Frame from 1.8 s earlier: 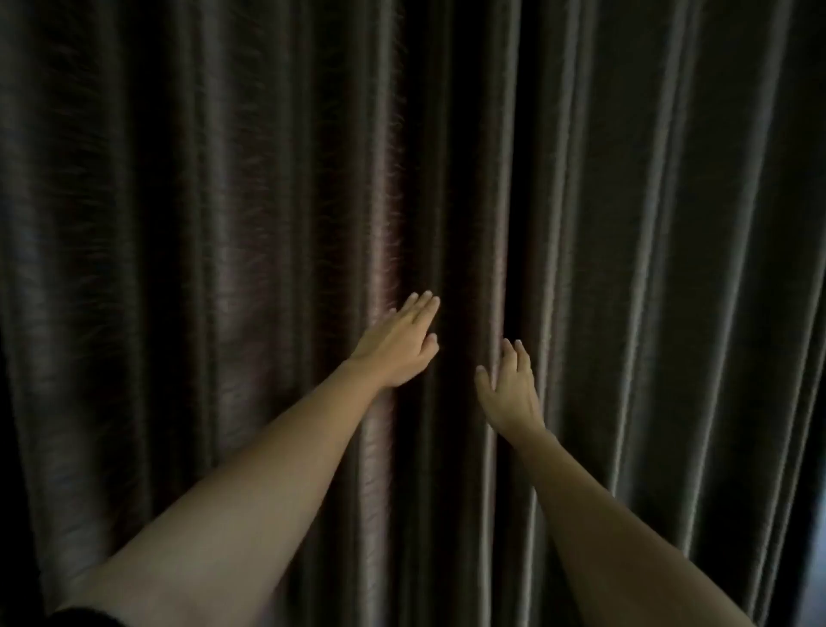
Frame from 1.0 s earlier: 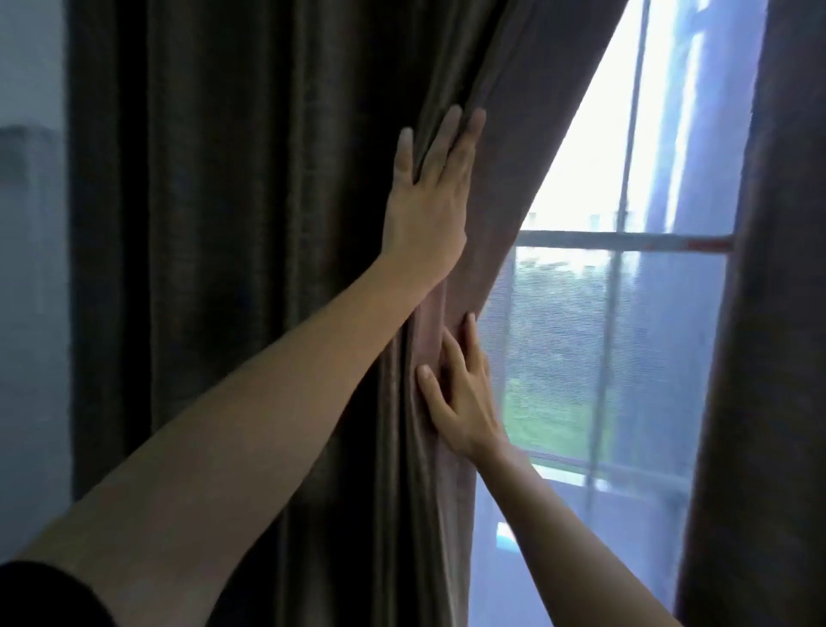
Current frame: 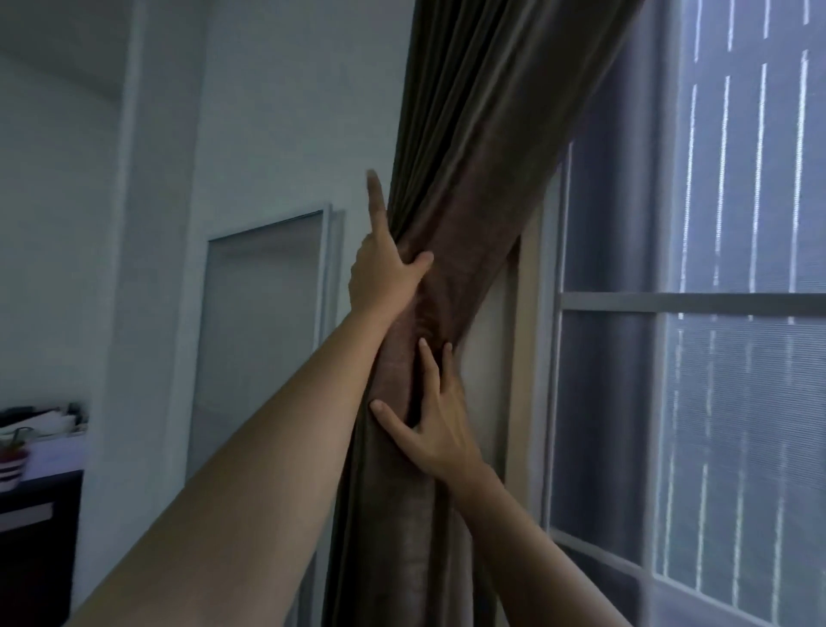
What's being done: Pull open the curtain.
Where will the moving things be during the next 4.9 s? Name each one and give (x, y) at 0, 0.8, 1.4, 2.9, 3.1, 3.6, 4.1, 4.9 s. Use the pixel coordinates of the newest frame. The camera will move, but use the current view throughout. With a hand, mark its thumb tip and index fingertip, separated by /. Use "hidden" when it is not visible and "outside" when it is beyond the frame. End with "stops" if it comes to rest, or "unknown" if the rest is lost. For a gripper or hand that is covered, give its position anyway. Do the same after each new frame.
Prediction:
brown curtain panel: (432, 304) (519, 350) outside hidden hidden hidden hidden hidden
left hand: (431, 251)/(371, 170) (530, 285)/(571, 225) unknown
right hand: (373, 402)/(426, 335) (545, 451)/(543, 372) unknown

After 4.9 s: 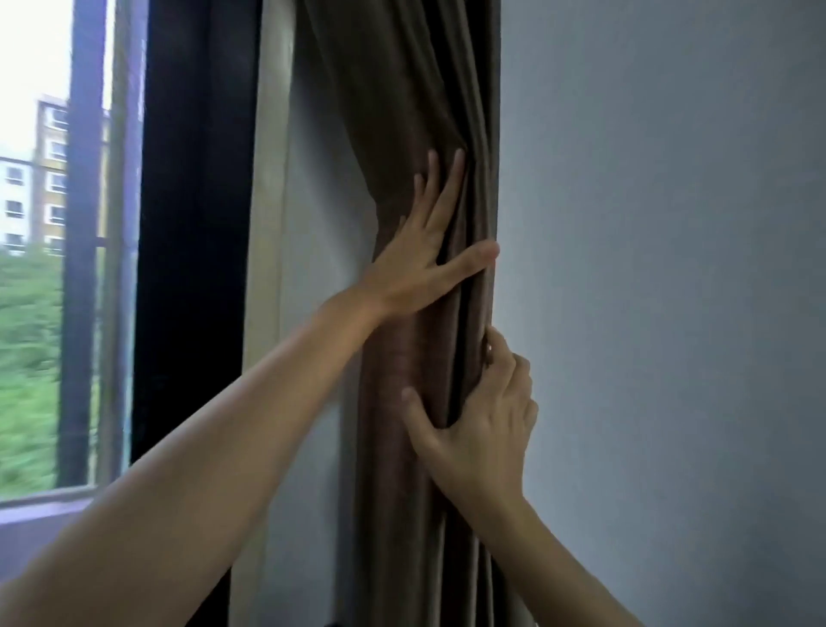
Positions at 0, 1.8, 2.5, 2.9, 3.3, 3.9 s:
brown curtain panel: (426, 330) hidden outside outside outside outside

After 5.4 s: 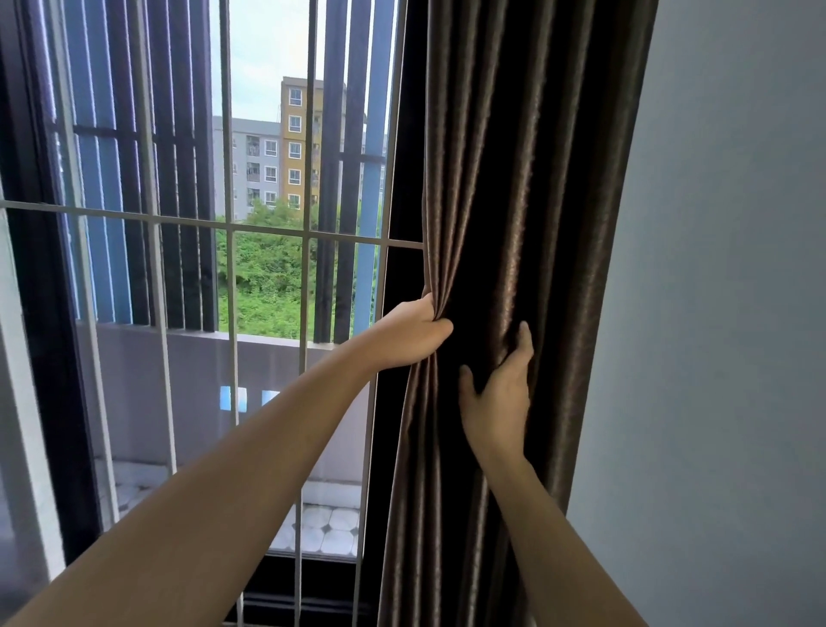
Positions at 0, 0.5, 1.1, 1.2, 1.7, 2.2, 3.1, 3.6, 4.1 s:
brown curtain panel: (503, 304) (510, 313) (512, 320) (508, 320) (516, 323) (510, 315) (478, 295) (480, 285) (485, 287)
left hand: (444, 326)/(441, 326) (459, 324)/(460, 326) (462, 322)/(459, 332) (459, 321)/(458, 330) (500, 321)/(476, 324) (469, 329)/(462, 331) (482, 343)/(477, 332) (453, 346)/(461, 323) (460, 328)/(444, 332)
right hand: (468, 374)/(506, 330) (447, 434)/(444, 398) (479, 395)/(496, 346) (467, 416)/(470, 375) (456, 449)/(454, 419) (536, 362)/(575, 307) (465, 417)/(455, 386) (532, 304)/(468, 307) (508, 314)/(472, 317)

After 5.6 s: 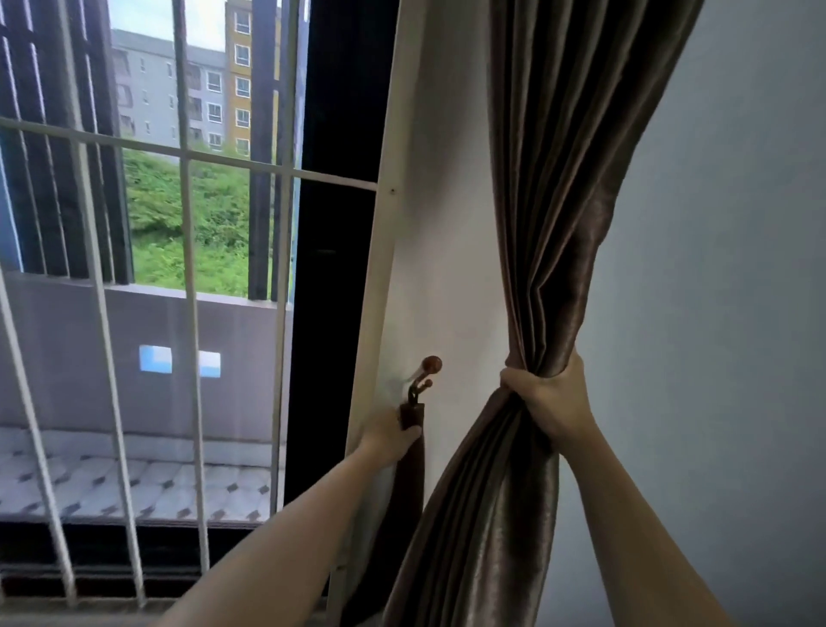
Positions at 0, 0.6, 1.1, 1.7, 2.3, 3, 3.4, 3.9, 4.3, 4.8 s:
brown curtain panel: (545, 310) (497, 313) (419, 311) (402, 277) (414, 275) (413, 269) (416, 274) (410, 286) stops
brown fabric curtain tieback: (398, 517) (263, 468) (216, 419) (423, 480) (439, 456) (445, 452) (456, 442) (450, 460) (442, 405) (400, 422)
left hand: (420, 426)/(411, 425) (344, 411)/(323, 424) (273, 393)/(216, 388) (434, 445)/(423, 462) (418, 404)/(394, 394) (415, 405)/(378, 370) (440, 386)/(395, 355) (433, 383)/(403, 358) (432, 399)/(395, 353) (375, 385)/(390, 357)
right hand: (503, 378)/(512, 357) (459, 362)/(465, 346) (379, 360)/(392, 340) (358, 313)/(398, 278) (373, 318)/(392, 297) (372, 322)/(383, 304) (374, 321)/(380, 303) (430, 431)/(426, 383) (434, 354)/(434, 350) (427, 365)/(400, 375)

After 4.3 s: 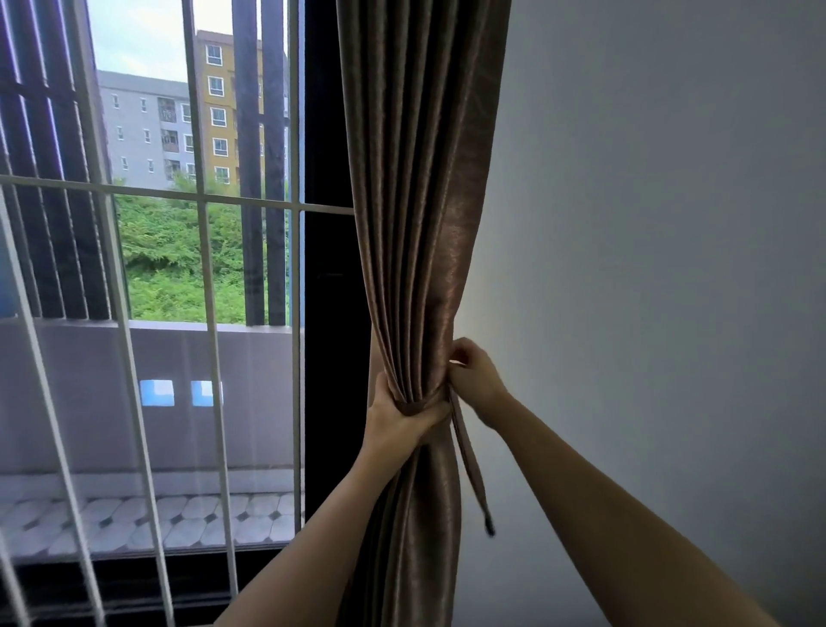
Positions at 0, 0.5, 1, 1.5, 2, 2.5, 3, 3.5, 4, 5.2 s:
brown curtain panel: (413, 297) (414, 295) (410, 305) (412, 304) (405, 307) (402, 299) (401, 299) (403, 308) (406, 307) (377, 304)
brown fabric curtain tieback: (454, 407) (418, 426) (408, 431) (402, 424) (389, 414) (388, 408) (392, 392) (404, 402) (406, 394) (367, 396)
left hand: (447, 402)/(408, 363) (392, 394)/(402, 368) (390, 384)/(383, 391) (373, 402)/(357, 405) (362, 395)/(347, 391) (370, 385)/(367, 379) (395, 374)/(385, 362) (399, 379)/(392, 361) (386, 363)/(380, 358) (300, 404)/(278, 406)
right hand: (443, 362)/(442, 358) (440, 371)/(416, 382) (393, 427)/(405, 376) (395, 427)/(400, 380) (389, 423)/(404, 371) (392, 391)/(410, 368) (401, 382)/(414, 362) (412, 356)/(415, 347) (428, 344)/(426, 343) (363, 416)/(383, 364)

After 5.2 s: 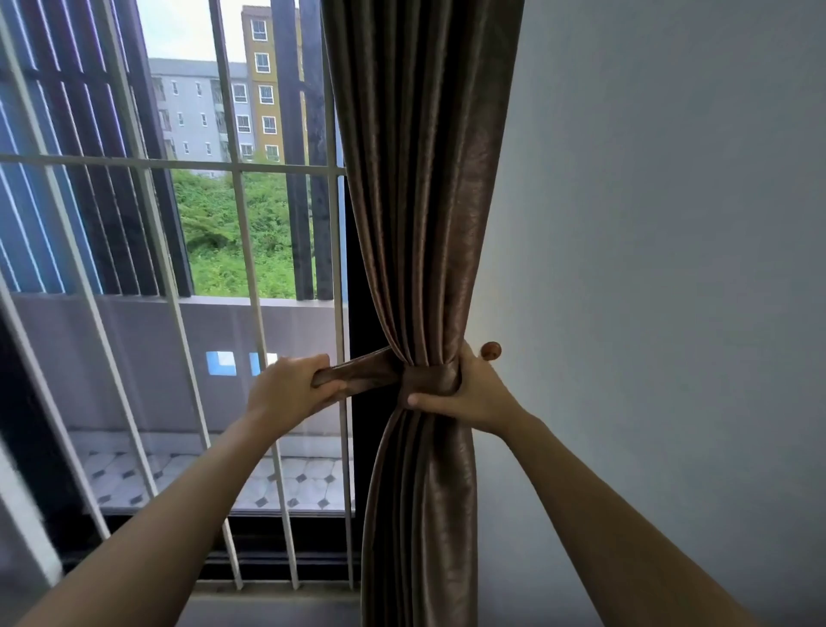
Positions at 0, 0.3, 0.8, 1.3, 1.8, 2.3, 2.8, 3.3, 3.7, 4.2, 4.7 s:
brown curtain panel: (422, 278) (439, 286) (434, 284) (437, 290) (437, 290) (437, 290) (427, 283) (423, 284) (422, 279) (417, 282) (434, 293)
brown fabric curtain tieback: (413, 378) (421, 386) (419, 381) (426, 394) (461, 396) (460, 383) (480, 376) (463, 383) (459, 381) (450, 388) (450, 396)
left hand: (344, 383)/(321, 387) (360, 372)/(346, 379) (354, 356)/(331, 372) (385, 433)/(369, 441) (457, 406)/(470, 390) (448, 368)/(442, 379) (451, 381)/(474, 365) (433, 381)/(453, 367) (437, 380)/(454, 367) (435, 393)/(453, 378) (433, 401)/(425, 386)
right hand: (409, 400)/(429, 343) (422, 399)/(447, 341) (435, 378)/(452, 343) (483, 416)/(460, 381) (465, 464)/(464, 385) (515, 383)/(506, 376) (514, 375)/(504, 366) (500, 376)/(500, 360) (493, 381)/(493, 364) (475, 387)/(481, 390) (483, 382)/(479, 386)

